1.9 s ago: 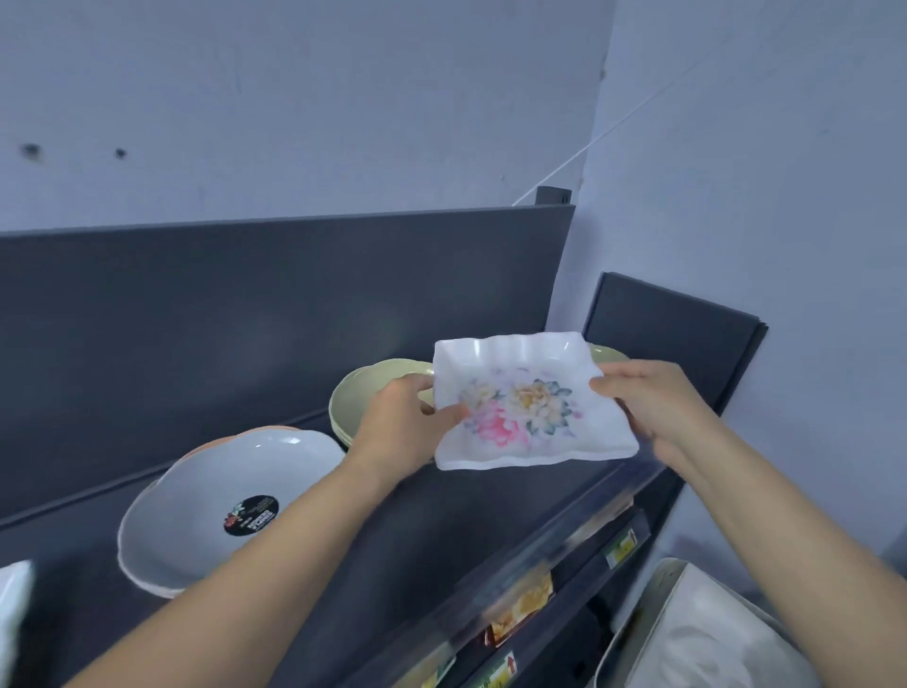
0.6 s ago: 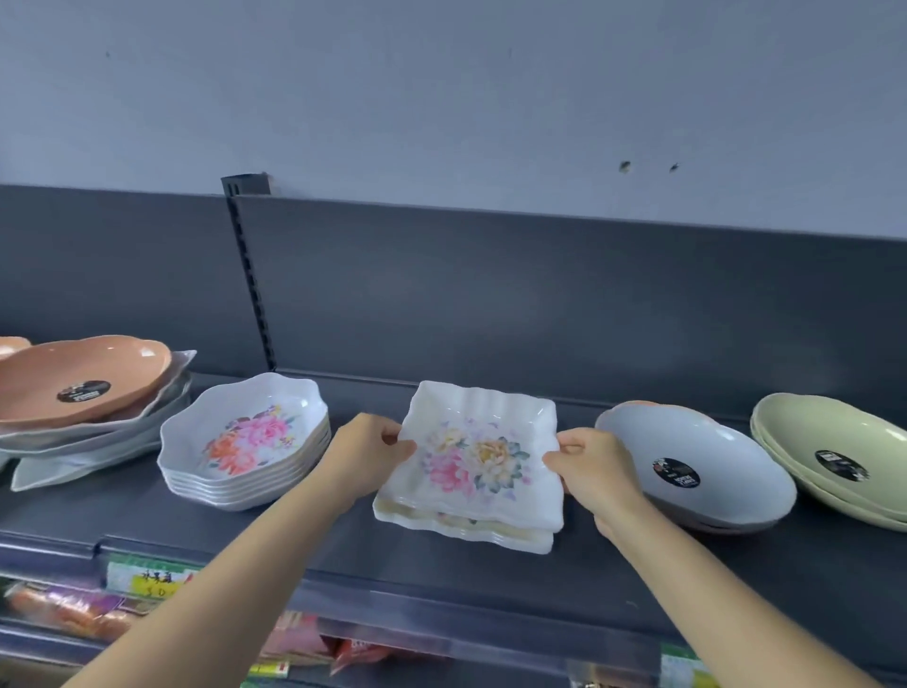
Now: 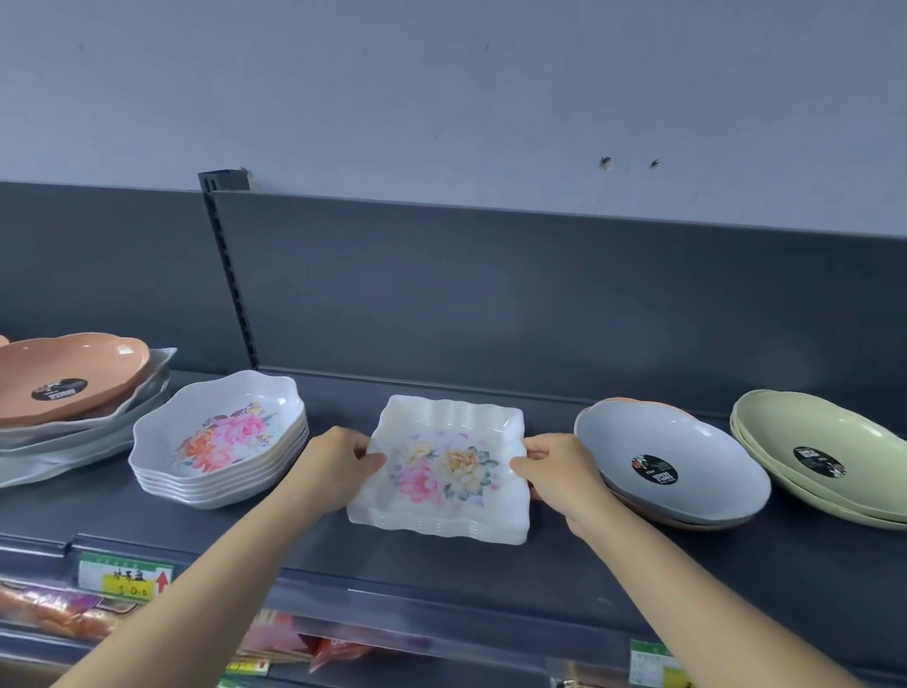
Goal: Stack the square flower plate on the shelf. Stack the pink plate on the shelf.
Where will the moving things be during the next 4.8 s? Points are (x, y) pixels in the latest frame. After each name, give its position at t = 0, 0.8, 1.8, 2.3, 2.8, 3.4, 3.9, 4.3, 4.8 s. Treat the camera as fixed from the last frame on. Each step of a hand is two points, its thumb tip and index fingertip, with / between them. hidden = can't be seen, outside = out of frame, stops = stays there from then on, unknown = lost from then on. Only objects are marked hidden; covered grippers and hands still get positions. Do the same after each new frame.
square flower plate: (445, 467) (447, 446) stops
pink scalloped plate: (57, 377) (57, 377) (40, 374) outside outside outside outside stops
square flower plate: (102, 418) (102, 418) (102, 418) (102, 418) (102, 418) (102, 418) (102, 418) (131, 408) (194, 352)
left hand: (375, 453)/(356, 466) (48, 373)/(40, 360) outside outside outside outside (21, 371)/outside (32, 378)/(17, 395) (59, 314)/(79, 325)
right hand: (519, 469)/(516, 476) (270, 365)/(283, 341) (139, 375)/(131, 363) (65, 322)/(67, 320) (5, 336)/(9, 338) (4, 348)/(44, 335) (134, 354)/(176, 344) (152, 385)/(181, 389) (209, 341)/(214, 341)

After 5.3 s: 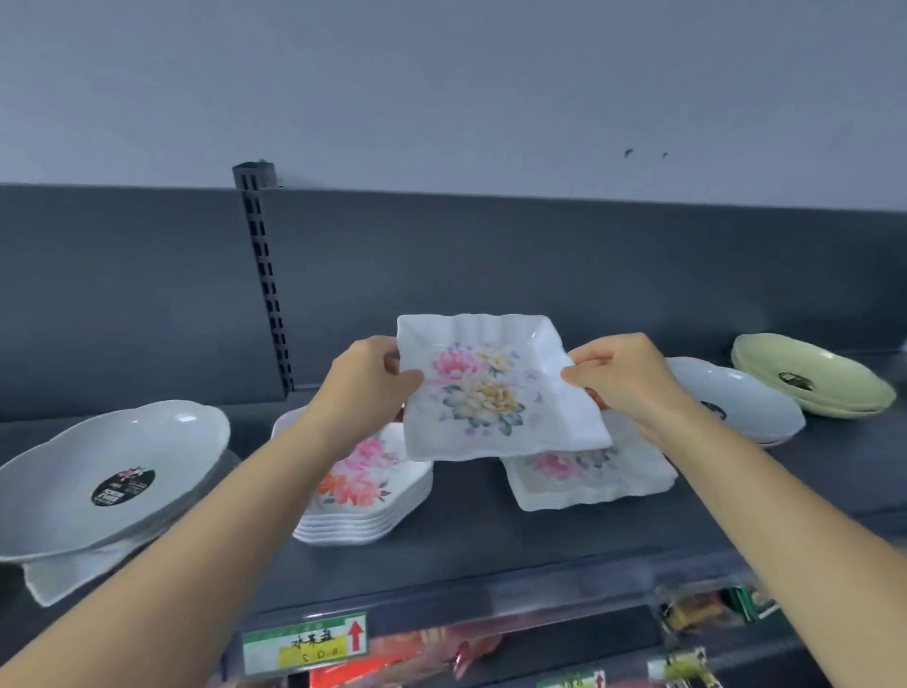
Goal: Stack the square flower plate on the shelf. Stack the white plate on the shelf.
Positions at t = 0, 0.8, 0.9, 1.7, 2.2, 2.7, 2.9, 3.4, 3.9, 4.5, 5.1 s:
square flower plate: (489, 387) (560, 441) (558, 441) (547, 411) stops
gray-white scalloped plate: (111, 477) (111, 477) (111, 477) (111, 477) (111, 477) (94, 476) (101, 464) outside outside outside outside
left hand: (412, 370)/(423, 368) (497, 424)/(493, 434) (501, 422)/(489, 434) (58, 464)/(60, 444) outside outside outside outside outside outside outside
right hand: (574, 379)/(571, 377) (637, 420)/(639, 420) (635, 421)/(633, 428) (283, 388)/(274, 365) (155, 420)/(196, 395) (244, 435)/(225, 429) (230, 419)/(222, 428) (117, 359)/(149, 389) outside/(44, 440) outside outside

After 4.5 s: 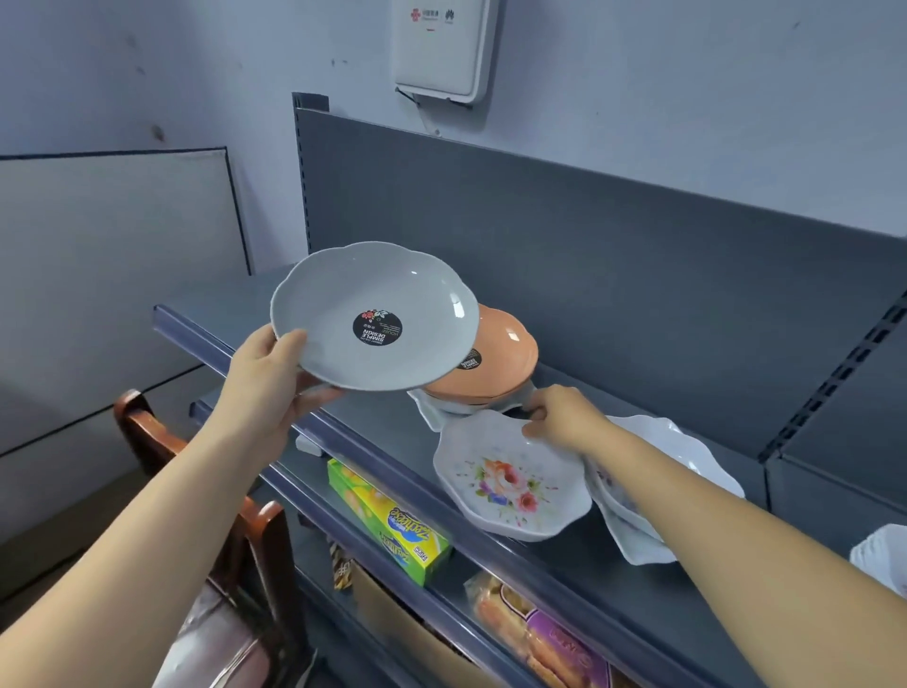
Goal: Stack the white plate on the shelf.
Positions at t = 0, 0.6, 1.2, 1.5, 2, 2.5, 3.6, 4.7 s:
gray-white scalloped plate: (376, 316) (404, 294) (547, 328) (563, 338) (560, 345) (590, 311) (850, 439) outside
scalloped bowl with multicolored flowers: (510, 475) (550, 456) (675, 466) (663, 477) (660, 475) (724, 445) outside outside
scalloped bowl with pink flowers: (673, 465) (673, 465) (673, 465) (673, 465) (684, 532) (768, 502) outside hidden
left hand: (306, 337)/(324, 320) (343, 314)/(360, 294) (493, 338)/(515, 322) (510, 345)/(532, 330) (507, 347)/(526, 333) (536, 324)/(555, 309) (848, 491)/(858, 471) outside
right hand: (529, 430)/(521, 415) (589, 397)/(576, 400) (769, 470)/(769, 473) (751, 487)/(736, 483) (699, 511)/(711, 498) (776, 479)/(772, 469) outside outside

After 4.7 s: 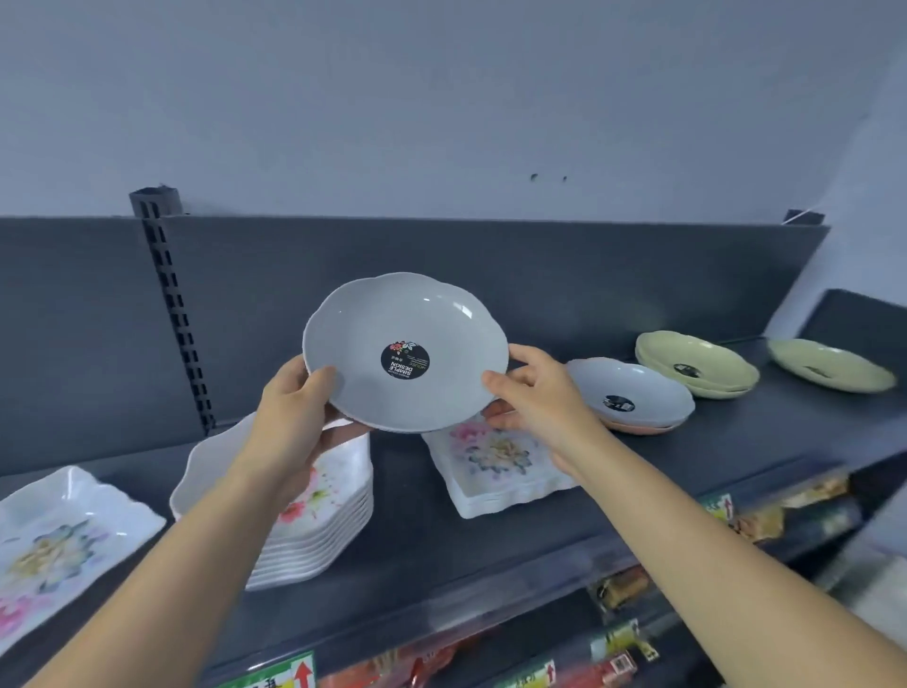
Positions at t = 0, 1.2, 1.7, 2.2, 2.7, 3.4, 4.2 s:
gray-white scalloped plate: (405, 352) (594, 339) (614, 327) (648, 351) (643, 333) (685, 316) (738, 318)
gray-white scalloped plate: (631, 393) (651, 390) (670, 368) (690, 355) (678, 332) (723, 317) (771, 321)
left hand: (337, 375)/(357, 352) (569, 346)/(555, 342) (581, 330)/(576, 329) (600, 353)/(611, 352) (596, 347)/(619, 337) (647, 336)/(674, 322) (704, 338)/(727, 327)
right hand: (485, 373)/(489, 348) (686, 401)/(682, 399) (703, 367)/(696, 354) (726, 356)/(719, 337) (746, 362)/(743, 355) (736, 373)/(734, 375) (847, 360)/(846, 374)

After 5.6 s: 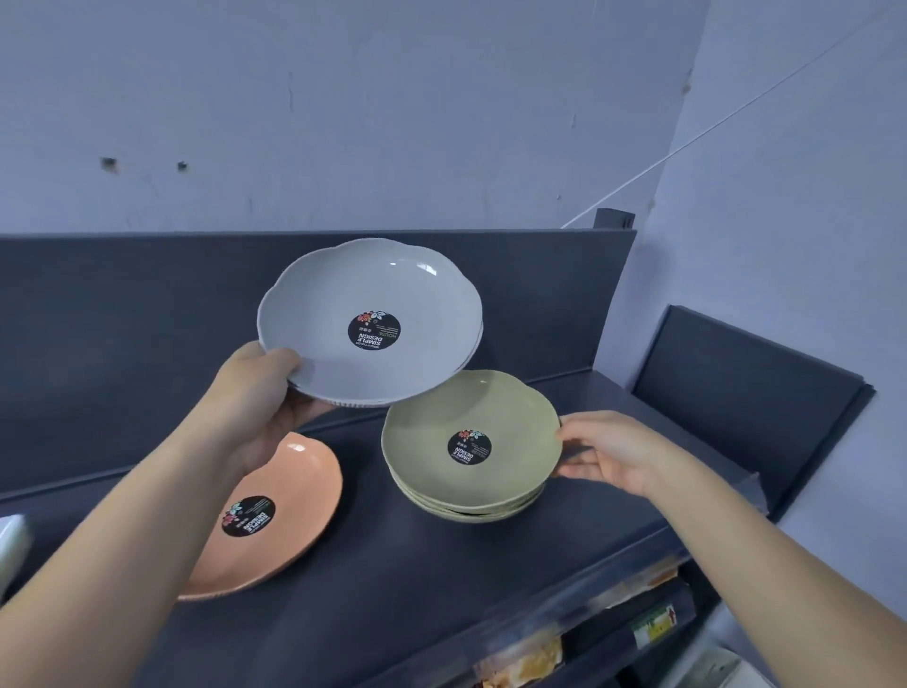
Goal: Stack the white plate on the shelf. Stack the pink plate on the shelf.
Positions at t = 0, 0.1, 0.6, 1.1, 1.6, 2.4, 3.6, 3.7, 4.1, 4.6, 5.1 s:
gray-white scalloped plate: (371, 322) (377, 329) (457, 357) (604, 397) (630, 407) (599, 415) stops
gray-white scalloped plate: (374, 335) (380, 342) (459, 368) (604, 407) (630, 416) (624, 429) hidden hidden hidden hidden hidden
left hand: (306, 365)/(323, 345) (310, 371)/(329, 352) (395, 387)/(421, 366) (542, 404)/(562, 403) (555, 401)/(562, 399) (562, 386)/(551, 382) (132, 513)/(128, 524) (120, 524)/(111, 533) (140, 540)/(136, 484) outside unknown
right hand: (550, 440)/(533, 435) (547, 442)/(530, 436) (574, 401)/(572, 412) (679, 422)/(670, 411) (695, 443)/(680, 429) (700, 431)/(714, 415) (350, 468)/(336, 469) (351, 470)/(336, 477) (320, 489)/(323, 433) outside unknown

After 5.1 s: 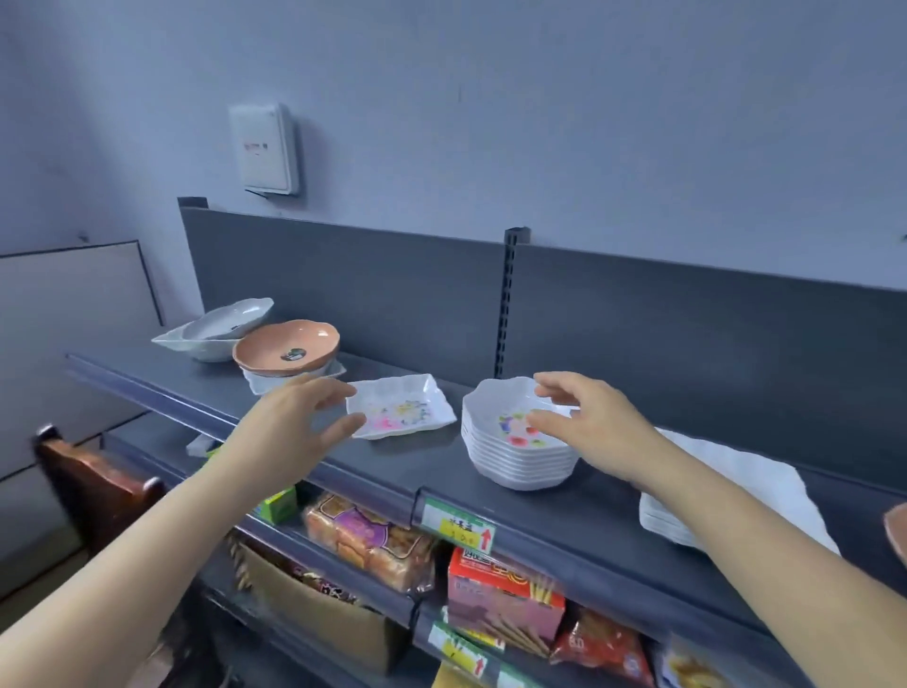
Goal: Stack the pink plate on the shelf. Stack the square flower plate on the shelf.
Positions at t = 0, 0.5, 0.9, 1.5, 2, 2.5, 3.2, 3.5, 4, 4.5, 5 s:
square flower plate: (400, 406) (400, 406) (400, 406) (407, 380) (470, 337) (652, 399) (723, 505) (722, 510) (722, 510) hidden hidden
left hand: (363, 416)/(355, 390) (324, 391)/(317, 376) (350, 392)/(333, 392) (363, 362)/(365, 363) (418, 307)/(426, 305) (587, 341)/(599, 347) (665, 474)/(652, 475) (668, 440)/(653, 404) (421, 376)/(425, 357) (256, 325)/(258, 312) (245, 342)/(249, 348)
right hand: (527, 412)/(530, 370) (428, 359)/(436, 334) (423, 362)/(437, 354) (437, 355)/(432, 356) (499, 322)/(494, 312) (711, 432)/(699, 401) (841, 549)/(847, 560) (786, 471)/(799, 446) (542, 355)/(550, 334) (338, 314)/(357, 301) (316, 344)/(328, 344)

